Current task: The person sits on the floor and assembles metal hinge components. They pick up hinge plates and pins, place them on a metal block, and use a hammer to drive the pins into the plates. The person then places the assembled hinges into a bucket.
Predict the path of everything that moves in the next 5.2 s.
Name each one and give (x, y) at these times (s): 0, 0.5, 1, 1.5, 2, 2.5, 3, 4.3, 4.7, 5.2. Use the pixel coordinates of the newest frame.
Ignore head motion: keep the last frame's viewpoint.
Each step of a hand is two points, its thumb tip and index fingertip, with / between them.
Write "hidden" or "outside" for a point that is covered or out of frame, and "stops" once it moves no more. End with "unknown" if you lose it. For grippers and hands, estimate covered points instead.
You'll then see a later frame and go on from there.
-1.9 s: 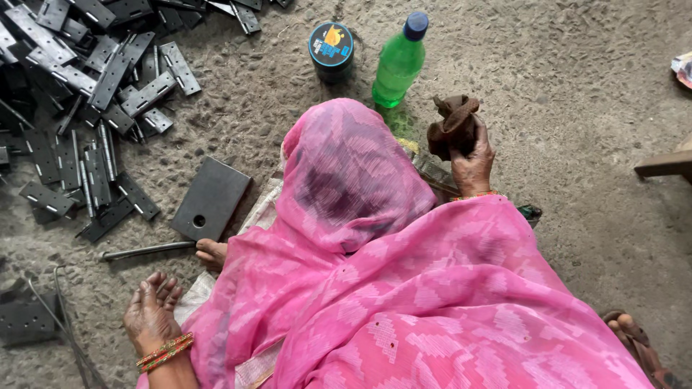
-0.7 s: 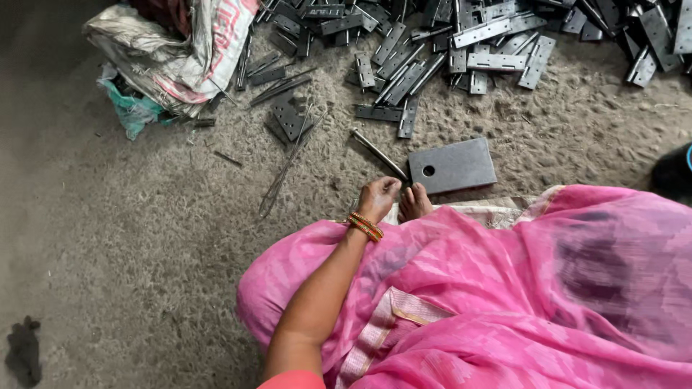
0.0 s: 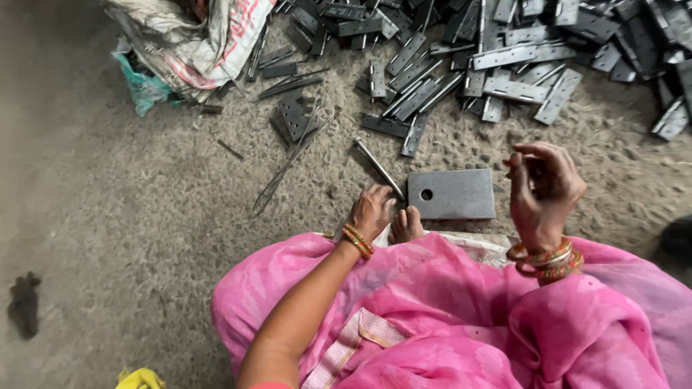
grey bucket with wire handle: hidden hidden (163, 206) (163, 206) (163, 206) (163, 206) (163, 206) (140, 231) (157, 200) (153, 205)
steel hinge: (414, 135) (414, 135) (412, 113) (414, 140) (445, 174) (463, 172) (198, 108) hidden hidden hidden
left hand: (393, 198)/(391, 188) (439, 96)/(434, 83) (432, 89)/(420, 72) (427, 112)/(427, 106) (445, 140)/(443, 129) (449, 150)/(447, 149) (173, 144)/(170, 141) (189, 241)/(178, 233) (142, 232)/(129, 234) (174, 214)/(163, 224)
right hand: (532, 149)/(534, 149) (584, 41)/(581, 38) (549, 51)/(546, 49) (523, 76)/(521, 74) (509, 97)/(513, 94) (505, 106)/(507, 102) (381, 151)/(381, 175) (371, 171)/(371, 194) (411, 155)/(412, 161) (477, 148)/(480, 142)

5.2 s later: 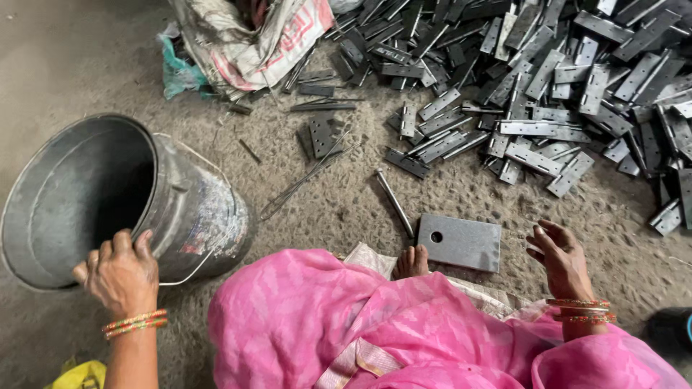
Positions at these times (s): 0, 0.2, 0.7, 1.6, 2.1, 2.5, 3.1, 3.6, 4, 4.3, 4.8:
grey bucket with wire handle: (124, 205) (137, 196) (150, 195) stops
steel hinge: (441, 147) (441, 147) (441, 147) (431, 154) (329, 121) (37, 226) hidden hidden hidden hidden hidden
dark steel hinge: (407, 163) (407, 163) (407, 163) (407, 163) (407, 163) (407, 163) (407, 163) (407, 163) (392, 152) (432, 131) (442, 204)
left hand: (146, 232)/(128, 243) (185, 210)/(157, 200) (428, 166)/(428, 151) (430, 154)/(436, 150) (321, 145)/(321, 131) (182, 144)/(180, 138) (397, 156)/(398, 150) (442, 149)/(445, 145) (425, 153)/(426, 152) (439, 122)/(435, 115) (461, 197)/(471, 187)
right hand: (548, 227)/(545, 219) (557, 220)/(554, 212) (568, 193)/(564, 186) (549, 182)/(545, 176) (547, 192)/(542, 186) (542, 196)/(538, 189) (543, 186)/(539, 180) (544, 174)/(539, 168) (540, 174)/(537, 168) (537, 179)/(534, 173) (536, 188)/(533, 182)

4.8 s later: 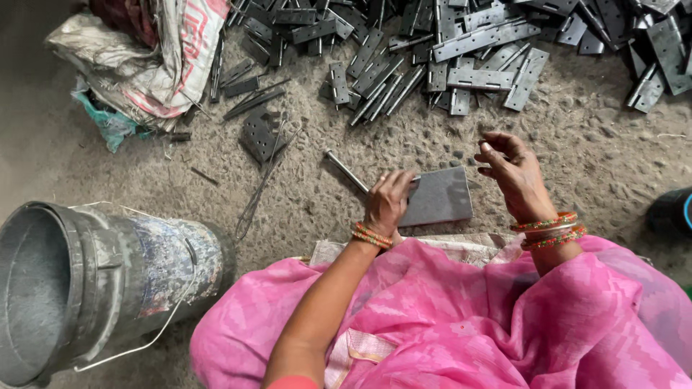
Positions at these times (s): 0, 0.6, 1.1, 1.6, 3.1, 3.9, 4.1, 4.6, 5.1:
long steel bolt hammer: (350, 175) (350, 175) (350, 175) (350, 168) (418, 139) (431, 161) (418, 132) (419, 157) (278, 216)
dark steel hinge: (402, 182) (428, 193) (442, 164) (453, 157) (447, 154) (451, 159) (447, 158) stops
left hand: (407, 181)/(414, 167) (415, 195)/(427, 183) (374, 167)/(360, 159) (365, 169)/(351, 170) (400, 187)/(396, 165) (417, 189)/(411, 165) (398, 181)/(388, 155) (406, 189)/(402, 164) (356, 189)/(340, 159)
right hand: (486, 146)/(484, 135) (439, 201)/(435, 170) (433, 172)/(430, 159) (450, 157)/(447, 141) (447, 159)/(444, 150) (448, 163)/(442, 155) (446, 164)/(442, 157) (443, 162)/(443, 155) (443, 165)/(444, 161)

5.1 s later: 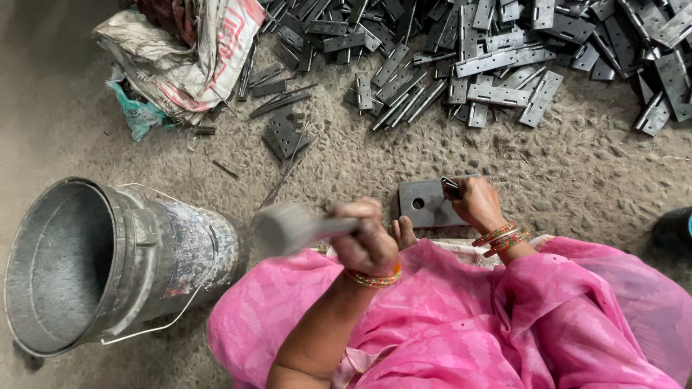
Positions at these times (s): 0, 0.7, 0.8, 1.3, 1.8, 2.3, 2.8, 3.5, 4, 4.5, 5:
long steel bolt hammer: (319, 227) (340, 237) (435, 183) (345, 216) (414, 152) (435, 194) (411, 189) (442, 183) (360, 182) (365, 174) (365, 174)
dark steel hinge: (451, 188) (452, 188) (452, 190) (450, 191) (450, 193) (452, 194) (444, 193) (444, 193) (457, 198) (478, 240) (470, 221)
left hand: (383, 211)/(374, 187) (387, 221)/(389, 206) (418, 211)/(411, 191) (388, 211)/(387, 187) (398, 203)/(394, 184) (418, 221)/(415, 200) (398, 218)/(394, 202) (406, 210)/(404, 188) (369, 197)/(354, 190) (457, 276)/(443, 236) (474, 255)/(456, 222)
right hand: (450, 194)/(451, 191) (451, 195)/(451, 191) (450, 196)/(450, 190) (447, 199)/(451, 197) (444, 197)/(448, 196) (445, 197)/(447, 194) (444, 198)/(444, 194) (440, 196)/(442, 193) (461, 193)/(463, 188) (488, 232)/(480, 220) (531, 205)/(495, 203)

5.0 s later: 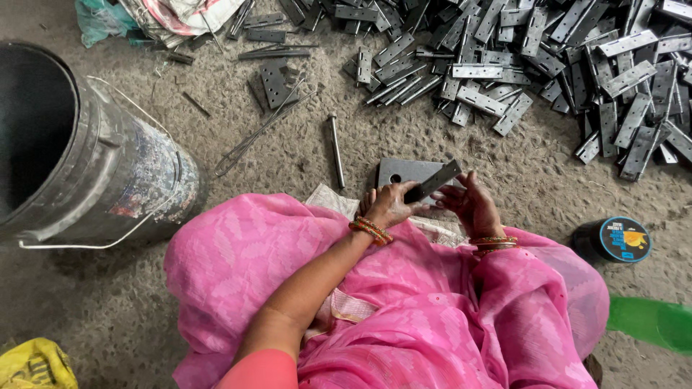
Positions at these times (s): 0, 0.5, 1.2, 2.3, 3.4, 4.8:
long steel bolt hammer: (336, 151) (336, 151) (336, 151) (318, 141) (383, 64) (329, 113)
dark steel hinge: (432, 182) (422, 143) (446, 154) (444, 120) (457, 113) (452, 114)
left hand: (430, 207)/(421, 183) (440, 149)/(424, 156) (435, 163)/(441, 166) (358, 115)/(351, 112) (441, 59)/(437, 37) (441, 114)/(442, 115)
right hand: (478, 173)/(453, 171) (513, 131)/(491, 131) (456, 152)/(451, 147) (450, 134)/(442, 109) (457, 118)/(454, 103) (465, 109)/(464, 110)

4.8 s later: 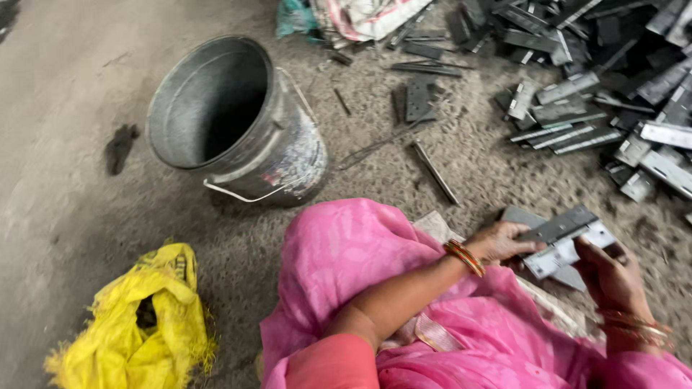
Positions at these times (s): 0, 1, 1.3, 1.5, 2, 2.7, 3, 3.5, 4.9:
steel hinge: (668, 175) (668, 175) (668, 175) (668, 175) outside (671, 195) (621, 205) (577, 224) (447, 39)
left hand: (548, 240)/(551, 237) (447, 157)/(459, 164) (548, 217)/(551, 220) (584, 234)/(581, 236) outside (677, 182)/outside (628, 199)/(656, 188) (578, 227)/(595, 212) (451, 58)/(464, 53)
right hand: (585, 241)/(583, 241) outside outside outside outside outside outside (685, 229)/(691, 227) outside/(688, 188)

